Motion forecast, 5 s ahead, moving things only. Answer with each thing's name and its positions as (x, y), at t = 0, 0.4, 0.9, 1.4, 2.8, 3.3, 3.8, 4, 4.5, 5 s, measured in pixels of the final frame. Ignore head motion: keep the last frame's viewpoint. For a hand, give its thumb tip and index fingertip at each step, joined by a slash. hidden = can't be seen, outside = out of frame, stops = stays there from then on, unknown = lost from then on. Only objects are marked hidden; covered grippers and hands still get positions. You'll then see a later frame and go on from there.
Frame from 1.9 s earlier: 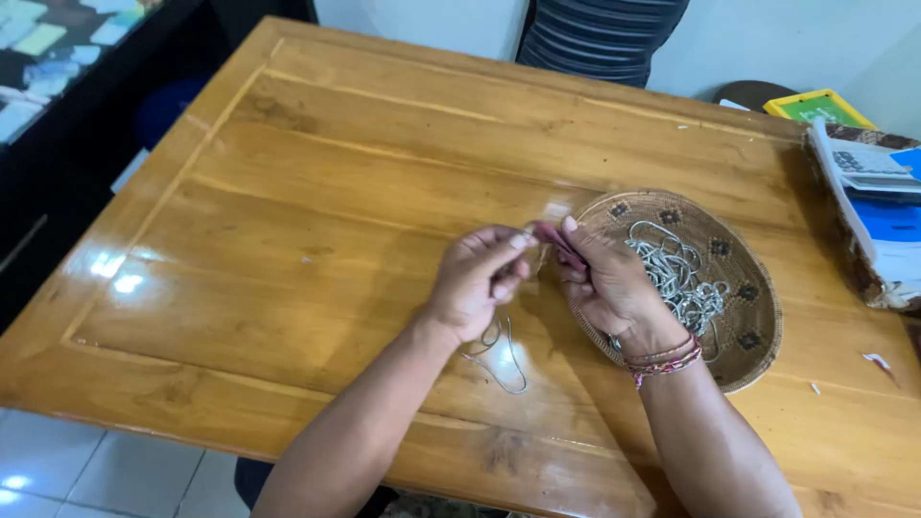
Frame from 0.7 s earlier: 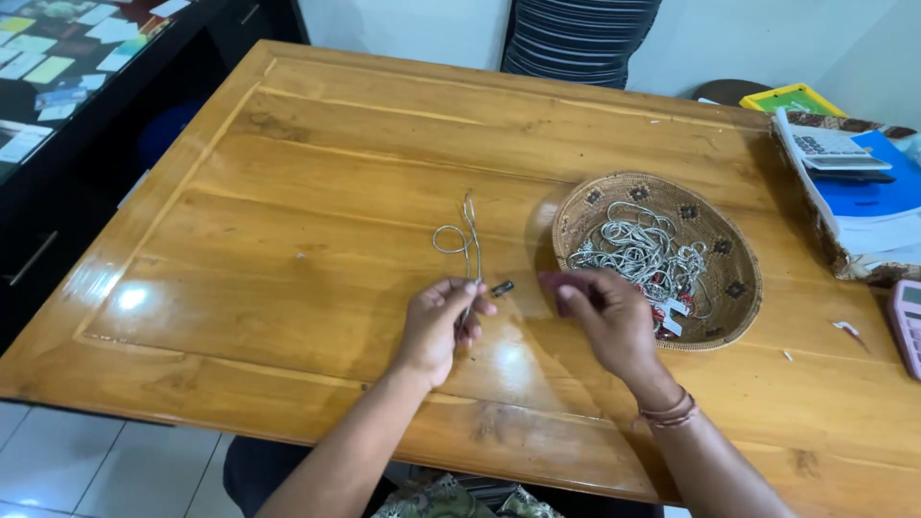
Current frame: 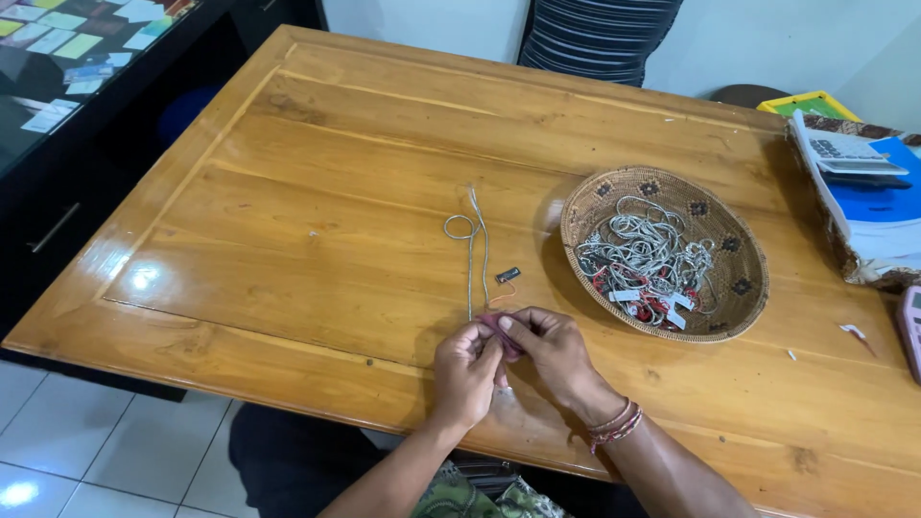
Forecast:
silver chain necklace with tag: (476, 273) (477, 267) (476, 264) (476, 267) (481, 287) (476, 288) (469, 289) (470, 288) (483, 287) (499, 297)
small maroon polishing cloth: (501, 334) (503, 326) (510, 307) (512, 315) (553, 322) (550, 330) (547, 333) (554, 338) (554, 348) (549, 362)
left hand: (503, 337)/(507, 346) (503, 343)/(508, 352) (509, 343)/(512, 351) (515, 349)/(515, 360) (504, 339)/(516, 362) (503, 313)/(520, 302) (514, 315)/(525, 320) (515, 314)/(524, 317) (507, 301)/(519, 301) (489, 268)/(504, 281)
right hand: (501, 323)/(497, 333) (503, 321)/(499, 329) (508, 315)/(502, 329) (514, 318)/(497, 302) (531, 318)/(535, 325) (536, 336)/(528, 325) (519, 334)/(517, 341) (521, 337)/(517, 341) (528, 349)/(528, 356) (522, 361)/(519, 365)

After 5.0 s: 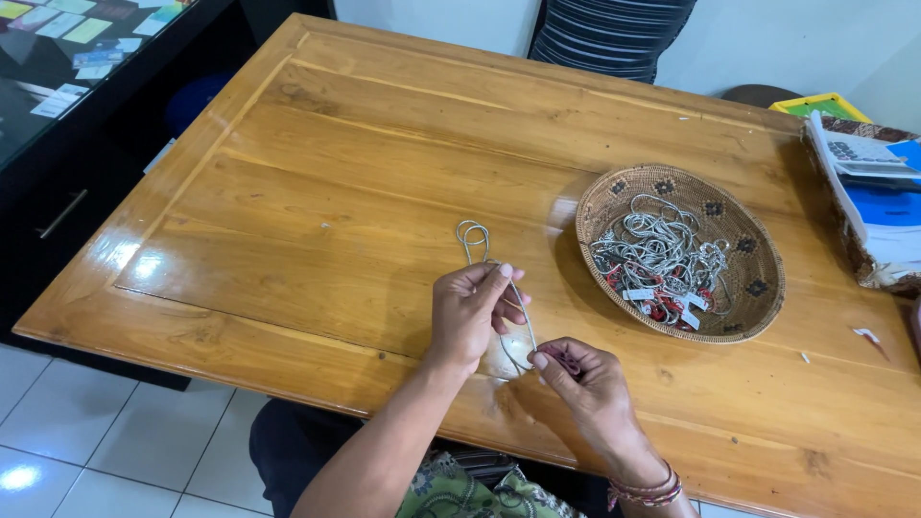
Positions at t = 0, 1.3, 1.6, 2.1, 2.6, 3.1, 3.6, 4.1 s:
silver chain necklace with tag: (515, 295) (484, 292) (483, 286) (483, 286) (484, 292) (484, 290) (480, 275) (481, 272)
small maroon polishing cloth: (564, 361) (544, 331) (549, 342) (552, 313) (553, 317) (525, 331) (534, 343) (545, 360)
left hand: (508, 265)/(522, 279) (538, 353)/(547, 317) (538, 356)/(554, 302) (538, 354)/(542, 331) (533, 340)/(542, 339) (528, 342)/(539, 347) (527, 340)/(522, 350) (535, 351)/(519, 358)
right hand: (536, 359)/(533, 363) (550, 337)/(542, 327) (532, 338)/(532, 346) (553, 313)/(547, 317) (570, 326)/(568, 322) (543, 345)/(535, 320) (547, 354)/(551, 350) (553, 365)/(542, 377)

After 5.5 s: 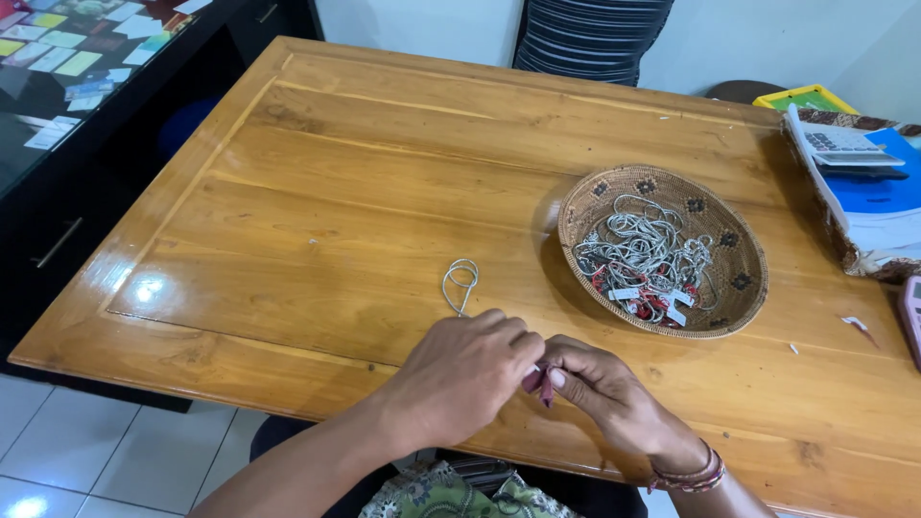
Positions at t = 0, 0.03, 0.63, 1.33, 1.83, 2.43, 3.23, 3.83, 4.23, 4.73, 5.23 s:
silver chain necklace with tag: (460, 288) (461, 288) (461, 284) (460, 280) (463, 277) (465, 273) (465, 270) (494, 355) (463, 277) (498, 375) (516, 336)
small maroon polishing cloth: (540, 383) (543, 386) (536, 376) (534, 376) (535, 360) (538, 353) (529, 306) (545, 316) (541, 315) (527, 362) (521, 370)
left hand: (524, 366)/(522, 366) (525, 368)/(525, 368) (523, 360)/(522, 359) (525, 358)/(519, 355) (529, 337)/(511, 337) (527, 321)/(498, 337) (524, 307)/(502, 330) (512, 288)/(473, 317) (531, 305)/(495, 339) (526, 307)/(504, 343) (516, 278)/(472, 306)
right hand: (549, 377)/(542, 400) (549, 378)/(544, 403) (545, 366)/(536, 388) (545, 365)/(542, 388) (546, 348)/(537, 374) (542, 348)/(538, 373) (526, 342)/(507, 323) (548, 332)/(534, 331) (532, 331)/(531, 334) (533, 354)/(521, 368) (538, 360)/(538, 371)

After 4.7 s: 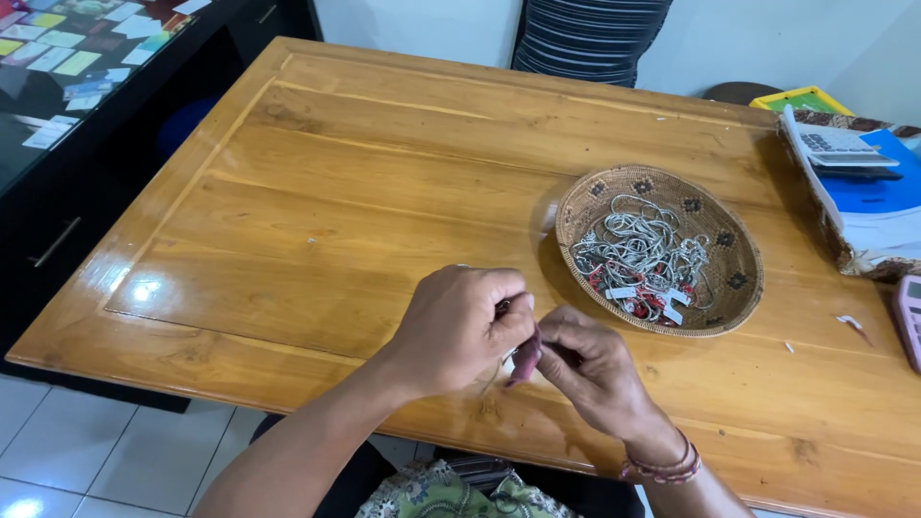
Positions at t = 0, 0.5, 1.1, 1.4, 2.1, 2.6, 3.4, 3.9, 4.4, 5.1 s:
silver chain necklace with tag: (497, 371) (515, 332) (500, 355) (492, 367) (492, 304) (478, 315) (529, 327) (524, 338) (485, 363) (431, 397)
small maroon polishing cloth: (525, 358) (519, 367) (510, 353) (530, 322) (526, 357) (560, 340) (526, 362) (520, 369) (527, 375) (510, 373)
left hand: (525, 304)/(502, 340) (514, 275)/(471, 302) (549, 285)/(520, 330) (538, 282)/(518, 320) (487, 237)/(467, 280) (450, 295)/(463, 319) (520, 321)/(487, 347) (515, 317)/(466, 329) (528, 346)/(495, 363) (513, 337)/(489, 357)
right hand: (531, 351)/(519, 365) (536, 357)/(536, 368) (516, 333)/(507, 344) (541, 316)/(536, 301) (538, 354)/(524, 354) (581, 336)/(560, 336) (543, 360)/(529, 358) (537, 365)/(516, 365) (535, 355)/(531, 366) (527, 364)/(509, 367)

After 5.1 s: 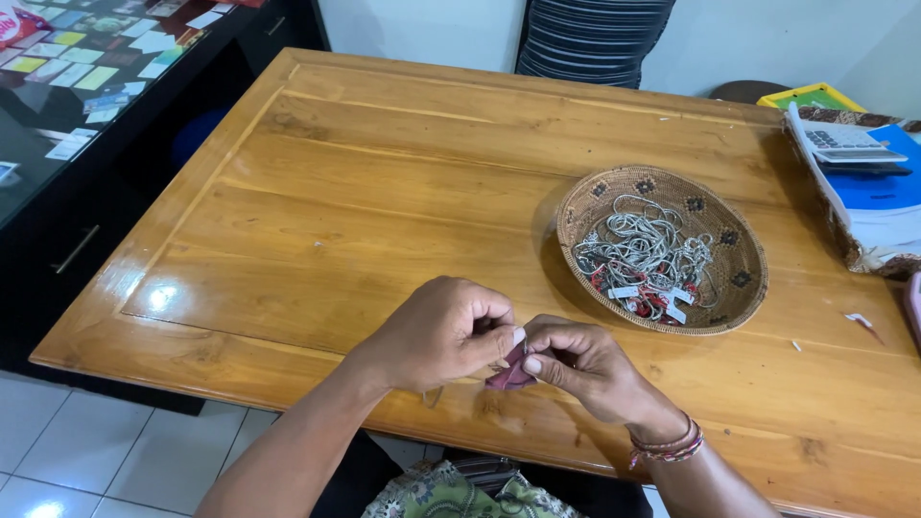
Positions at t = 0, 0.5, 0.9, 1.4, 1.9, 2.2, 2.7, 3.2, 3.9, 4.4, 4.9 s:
silver chain necklace with tag: (433, 394) (449, 401) (505, 349) (526, 362) (512, 343) (500, 358) (459, 387) (477, 369) (507, 348) (498, 371) (514, 386)
small maroon polishing cloth: (511, 371) (507, 388) (519, 383) (516, 388) (534, 382) (527, 375) (519, 379) (533, 369) (553, 390) (538, 388) (533, 390)
left hand: (513, 336)/(489, 355) (518, 359)/(493, 378) (507, 325)/(466, 343) (517, 357)/(491, 375) (496, 325)/(465, 341) (509, 333)/(493, 359) (517, 339)/(494, 356) (518, 341)/(502, 358) (504, 329)/(470, 345) (505, 357)/(486, 367) (529, 359)/(512, 372)
right hand: (527, 362)/(511, 365) (526, 368)/(529, 378) (528, 375)/(515, 382) (529, 379)/(525, 387) (543, 367)/(532, 387) (541, 365)/(524, 372) (525, 359)/(523, 376) (543, 356)/(533, 366) (554, 367)/(545, 391) (542, 369)/(528, 379) (531, 373)/(524, 390)

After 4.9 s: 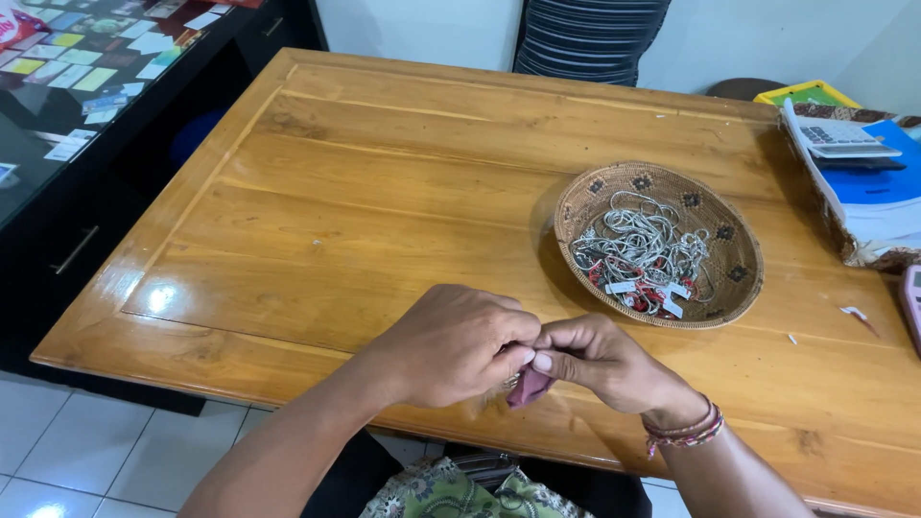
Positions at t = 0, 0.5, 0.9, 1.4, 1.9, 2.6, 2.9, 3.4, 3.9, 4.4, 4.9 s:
silver chain necklace with tag: (511, 380) (495, 352) (495, 366) (486, 375) (483, 376) (498, 376) (498, 376) (479, 374) (473, 385) (480, 375) (482, 384)
small maroon polishing cloth: (530, 384) (560, 365) (558, 358) (519, 354) (527, 356) (537, 318) (535, 316) (530, 346) (531, 344) (522, 342) (509, 363)
left hand: (525, 353)/(509, 367) (467, 306)/(445, 328) (491, 346)/(484, 357) (511, 324)/(487, 353) (502, 327)/(463, 348) (521, 335)/(485, 354) (524, 335)/(486, 351) (502, 321)/(462, 337) (526, 327)/(499, 358) (504, 301)/(458, 316) (510, 304)/(478, 329)
right hand: (527, 367)/(520, 384) (564, 350)/(550, 366) (566, 339)/(551, 356) (528, 350)/(513, 355) (530, 357)/(516, 330) (531, 332)/(527, 304) (534, 342)/(526, 318) (541, 344)/(524, 347) (541, 341)/(532, 342) (532, 343)/(518, 343) (521, 358)/(506, 364)

